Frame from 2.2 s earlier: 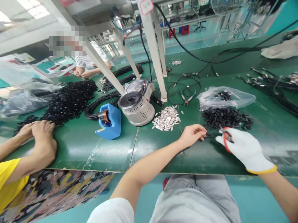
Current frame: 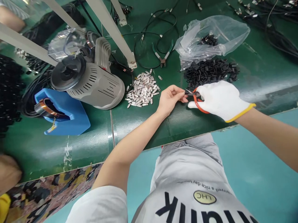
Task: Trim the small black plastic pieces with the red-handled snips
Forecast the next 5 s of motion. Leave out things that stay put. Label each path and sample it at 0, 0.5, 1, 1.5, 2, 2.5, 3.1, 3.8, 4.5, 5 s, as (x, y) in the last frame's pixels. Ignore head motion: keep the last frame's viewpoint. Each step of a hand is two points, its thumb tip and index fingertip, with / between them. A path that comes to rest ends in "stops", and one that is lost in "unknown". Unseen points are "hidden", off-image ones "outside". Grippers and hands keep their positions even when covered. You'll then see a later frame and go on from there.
right hand: (190, 105)/(202, 95) (188, 107)/(199, 93) (188, 104)/(200, 97) (189, 103)/(201, 98) (190, 105)/(201, 98) (188, 103)/(201, 100) (188, 105)/(201, 100) (186, 104)/(202, 102) (186, 103)/(201, 101) (186, 103)/(200, 100)

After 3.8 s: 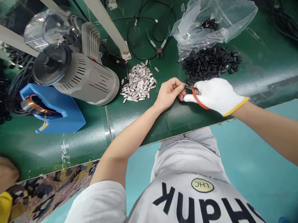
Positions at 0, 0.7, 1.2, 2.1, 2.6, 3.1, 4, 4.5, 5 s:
red-handled snips: (194, 92) (193, 92) (193, 92) (194, 97) (195, 96) (198, 98) (196, 97) (200, 95) (207, 87)
small black plastic piece: (185, 87) (185, 86) (186, 86) (189, 90) stops
left hand: (186, 84)/(182, 89) (187, 84)/(183, 89) (187, 84)/(183, 89) (191, 86)/(185, 92) (191, 86)/(185, 91) (190, 86)/(183, 91) (189, 87)/(186, 91) stops
right hand: (185, 97)/(201, 95) (184, 96)/(200, 94) (185, 96)/(199, 93) (189, 99)/(200, 95) (189, 99)/(201, 98) (186, 100)/(194, 109) (190, 100)/(203, 96) (190, 98)/(203, 103) (192, 94)/(195, 88)

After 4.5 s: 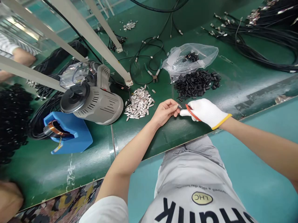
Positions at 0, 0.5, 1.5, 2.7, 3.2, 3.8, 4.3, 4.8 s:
red-handled snips: (189, 110) (192, 104) (194, 107) (184, 109) stops
small black plastic piece: (180, 107) (179, 107) (177, 106) (174, 104) stops
left hand: (178, 106)/(177, 107) (179, 107)/(178, 106) (178, 106)/(177, 105) (173, 103)/(173, 104) (173, 102)/(172, 104) (173, 103)/(171, 104) (174, 103)/(172, 104) (175, 104)/(174, 105)
right hand: (182, 113)/(194, 115) (181, 110)/(184, 105) (188, 111)/(192, 107) (180, 114)/(189, 106) (179, 114)/(189, 107) (181, 113)/(190, 106) (182, 113)/(193, 106) (180, 114)/(192, 108)

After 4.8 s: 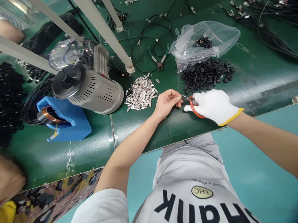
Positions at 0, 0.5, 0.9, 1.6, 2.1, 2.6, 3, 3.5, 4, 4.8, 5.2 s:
small black plastic piece: (183, 97) (182, 96) (183, 99) (184, 98) (183, 99) (184, 99) (185, 101) (184, 102) (185, 104) (186, 105) (185, 100)
left hand: (183, 96)/(180, 98) (182, 94)/(182, 95) (184, 96)/(184, 99) (184, 98)/(183, 100) (184, 98)/(183, 101) (185, 99)/(183, 101) (186, 101)/(186, 102) (185, 100)/(186, 102) (187, 103)/(185, 106) (187, 105)/(186, 107) (186, 100)/(183, 103)
right hand: (186, 108)/(200, 102) (185, 106)/(198, 101) (185, 110)/(198, 103) (186, 108)/(199, 104) (185, 109)/(199, 105) (187, 109)/(201, 104) (189, 111)/(200, 102) (190, 113)/(200, 102) (193, 115)/(202, 103) (191, 119)/(195, 102) (190, 110)/(200, 99)

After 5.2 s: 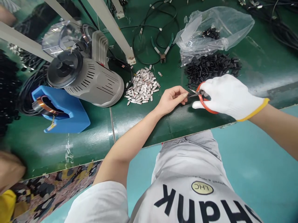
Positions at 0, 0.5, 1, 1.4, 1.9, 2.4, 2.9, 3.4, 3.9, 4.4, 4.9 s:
red-handled snips: (200, 97) (197, 98) (194, 97) (193, 97) (194, 97) (193, 97) (194, 97) (199, 97) (196, 100) stops
left hand: (190, 95)/(186, 97) (190, 95)/(186, 97) (187, 92)/(184, 95) (186, 90)/(184, 94) (186, 90)/(185, 93) (187, 91)/(185, 94) (187, 91)/(186, 94) (188, 89)/(186, 90) (188, 90)/(186, 91) (186, 89)/(183, 91) (186, 90)/(183, 91)
right hand: (193, 106)/(203, 94) (191, 104)/(204, 96) (190, 103)/(205, 97) (186, 101)/(204, 96) (186, 100)/(203, 96) (186, 101)/(201, 97) (186, 99)/(199, 97) (192, 99)/(202, 101) (189, 104)/(202, 101) (187, 103)/(201, 99) (186, 102)/(201, 101)

